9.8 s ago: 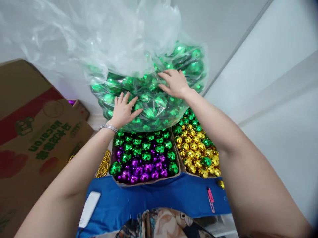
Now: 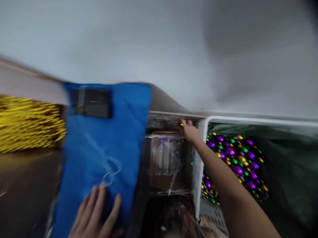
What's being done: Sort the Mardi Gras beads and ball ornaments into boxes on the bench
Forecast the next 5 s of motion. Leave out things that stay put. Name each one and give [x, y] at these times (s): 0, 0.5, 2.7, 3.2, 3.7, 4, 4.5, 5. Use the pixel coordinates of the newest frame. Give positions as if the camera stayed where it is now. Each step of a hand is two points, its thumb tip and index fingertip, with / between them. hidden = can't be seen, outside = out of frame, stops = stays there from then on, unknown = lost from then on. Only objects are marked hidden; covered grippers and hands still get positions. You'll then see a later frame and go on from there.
gold ball ornament: [181, 124] outside hidden hidden hidden hidden hidden hidden
bunch of purple, green and gold bead necklaces: [235, 165] [235, 165] [235, 165] [235, 165] [235, 165] [237, 169] [287, 201] [241, 177]
right hand: [181, 129]/[181, 121] outside outside outside outside/[238, 235] [226, 196]/[227, 193] [241, 225]/[232, 215] [222, 193]/[223, 194]

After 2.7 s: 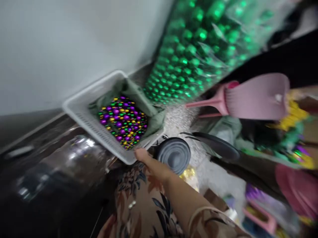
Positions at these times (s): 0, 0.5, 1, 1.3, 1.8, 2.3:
right hand: [136, 155]/[136, 155] [154, 157]/[155, 156] [140, 147]/[140, 146] [134, 136]/[135, 133] [113, 146]/[114, 146] [135, 136]/[138, 135]

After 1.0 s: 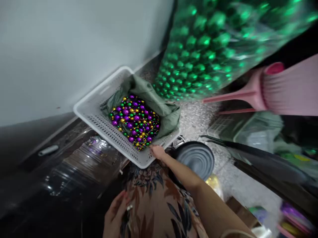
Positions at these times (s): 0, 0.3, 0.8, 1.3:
bunch of purple, green and gold bead necklaces: [134, 122] [136, 121] [134, 123] [125, 129]
left hand: [125, 198]/[124, 193] [129, 178]/[129, 176] [135, 160]/[130, 153] [111, 167]/[105, 154]
right hand: [151, 150]/[151, 150] [146, 137]/[147, 134] [121, 151]/[122, 151] [147, 137]/[149, 136]

